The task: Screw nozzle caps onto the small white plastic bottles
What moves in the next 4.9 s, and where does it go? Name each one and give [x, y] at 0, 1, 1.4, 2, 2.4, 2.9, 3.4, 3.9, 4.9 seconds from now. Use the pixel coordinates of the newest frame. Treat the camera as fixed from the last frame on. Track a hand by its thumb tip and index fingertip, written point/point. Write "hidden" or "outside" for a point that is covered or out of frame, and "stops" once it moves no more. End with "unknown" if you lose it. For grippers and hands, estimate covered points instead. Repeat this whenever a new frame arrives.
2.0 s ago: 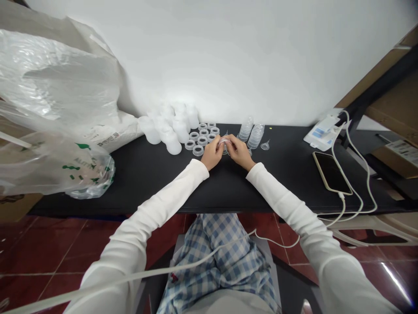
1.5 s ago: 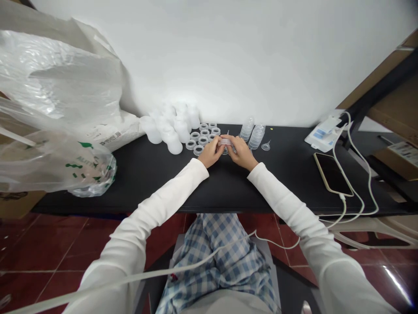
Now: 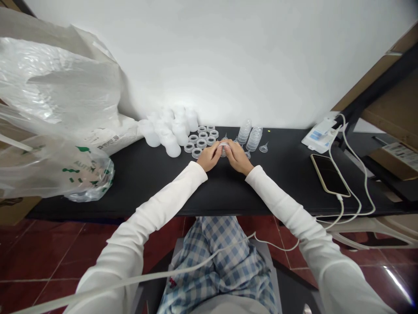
white collar ring with clear nozzle: [224, 146] [224, 145] [224, 145] [224, 145] [224, 146] [223, 146] [223, 145] [215, 151] [217, 148]
small white plastic bottle: [170, 145] [170, 145] [170, 145] [170, 145] [170, 145] [170, 145] [170, 145] [170, 145] [180, 141]
left hand: [223, 147]/[220, 152] [224, 146]/[219, 152] [223, 146]/[220, 152] [222, 147]/[221, 147] [224, 147]/[222, 147] [223, 145]/[224, 145] [225, 144]/[222, 151] [213, 148]/[214, 148] [188, 148]/[174, 138]
right hand: [225, 147]/[217, 145] [223, 146]/[219, 145] [223, 145]/[219, 145] [223, 144]/[219, 144] [222, 146]/[217, 143] [221, 146]/[219, 144] [224, 144]/[220, 145] [219, 151]/[216, 144] [220, 154]/[216, 149]

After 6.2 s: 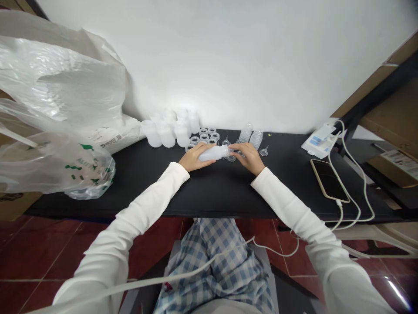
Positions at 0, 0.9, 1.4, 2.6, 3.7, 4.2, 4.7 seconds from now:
clear dome cover cap: [257, 135] [257, 135] [257, 135] [257, 135] [259, 134] [266, 131] [238, 149]
right hand: [231, 154]/[228, 148] [226, 159]/[225, 149] [225, 162]/[226, 151] [224, 165]/[226, 152] [253, 134]/[260, 125] [260, 132]/[268, 119] [232, 153]/[233, 144]

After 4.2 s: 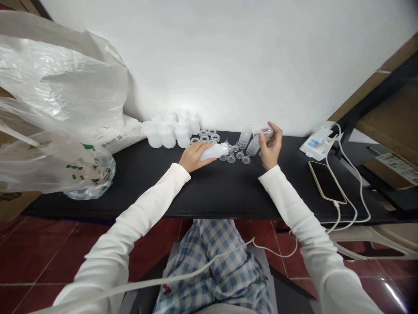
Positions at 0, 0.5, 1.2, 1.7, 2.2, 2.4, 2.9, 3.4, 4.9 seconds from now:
white collar ring with clear nozzle: [225, 149] [225, 151] [229, 158] [229, 158] [226, 148] [227, 148] [302, 132] [279, 127] [274, 124]
small white plastic bottle: [211, 153] [210, 154] [214, 159] [215, 159] [212, 153] [212, 153] [289, 135] [274, 134] [268, 133]
clear dome cover cap: [266, 133] [238, 151] [235, 156] [234, 157] [235, 146] [235, 147] [308, 130] [282, 122] [277, 119]
left hand: [215, 158]/[213, 144] [214, 160]/[213, 146] [222, 166]/[220, 154] [221, 164]/[220, 151] [219, 159]/[215, 144] [218, 160]/[213, 141] [209, 156]/[212, 144] [202, 158]/[201, 152] [212, 139]/[217, 147]
right hand: [260, 134]/[267, 122] [232, 155]/[233, 145] [230, 147]/[235, 155] [227, 157]/[229, 154] [229, 152]/[230, 143] [229, 150]/[230, 145] [283, 134]/[295, 122] [267, 137]/[278, 129] [275, 141]/[272, 138]

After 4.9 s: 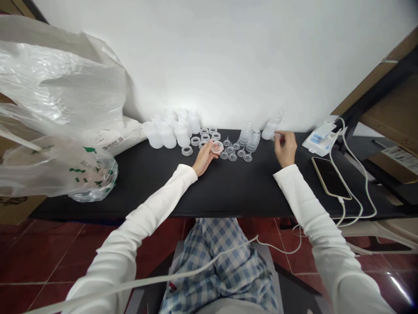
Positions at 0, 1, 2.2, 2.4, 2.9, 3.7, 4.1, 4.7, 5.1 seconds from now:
white collar ring: [217, 147] [226, 147] stops
left hand: [213, 138]/[218, 145] [224, 143]/[220, 144] [227, 149]/[218, 147] stops
right hand: [276, 138]/[274, 135] [226, 145]/[228, 142] [223, 149]/[225, 146] [225, 148]/[225, 145] [225, 146]/[225, 148] [224, 145]/[225, 149] [223, 146]/[225, 149] [223, 147]/[224, 149] [224, 147]/[222, 147]

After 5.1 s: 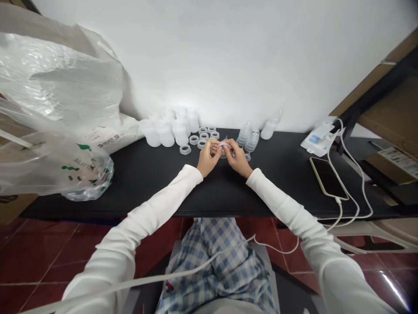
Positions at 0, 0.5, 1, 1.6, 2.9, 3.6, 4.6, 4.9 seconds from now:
white collar ring: [223, 145] [223, 145] [223, 146] [223, 146] [223, 146] [222, 147] [233, 147] [238, 147]
clear silicone nozzle: [223, 146] [223, 146] [223, 147] [223, 147] [223, 147] [222, 148] [233, 148] [238, 148]
left hand: [224, 147]/[219, 145] [224, 147]/[219, 145] [225, 148]/[218, 144] [224, 148]/[217, 145] [224, 149]/[218, 146] [223, 148]/[217, 146] [144, 132]/[134, 126] [155, 130]/[144, 127]
right hand: [223, 146]/[221, 146] [222, 147]/[220, 145] [222, 147]/[219, 144] [221, 148]/[217, 144] [223, 146]/[219, 146] [223, 149]/[219, 145] [239, 136]/[237, 146] [245, 132]/[239, 147]

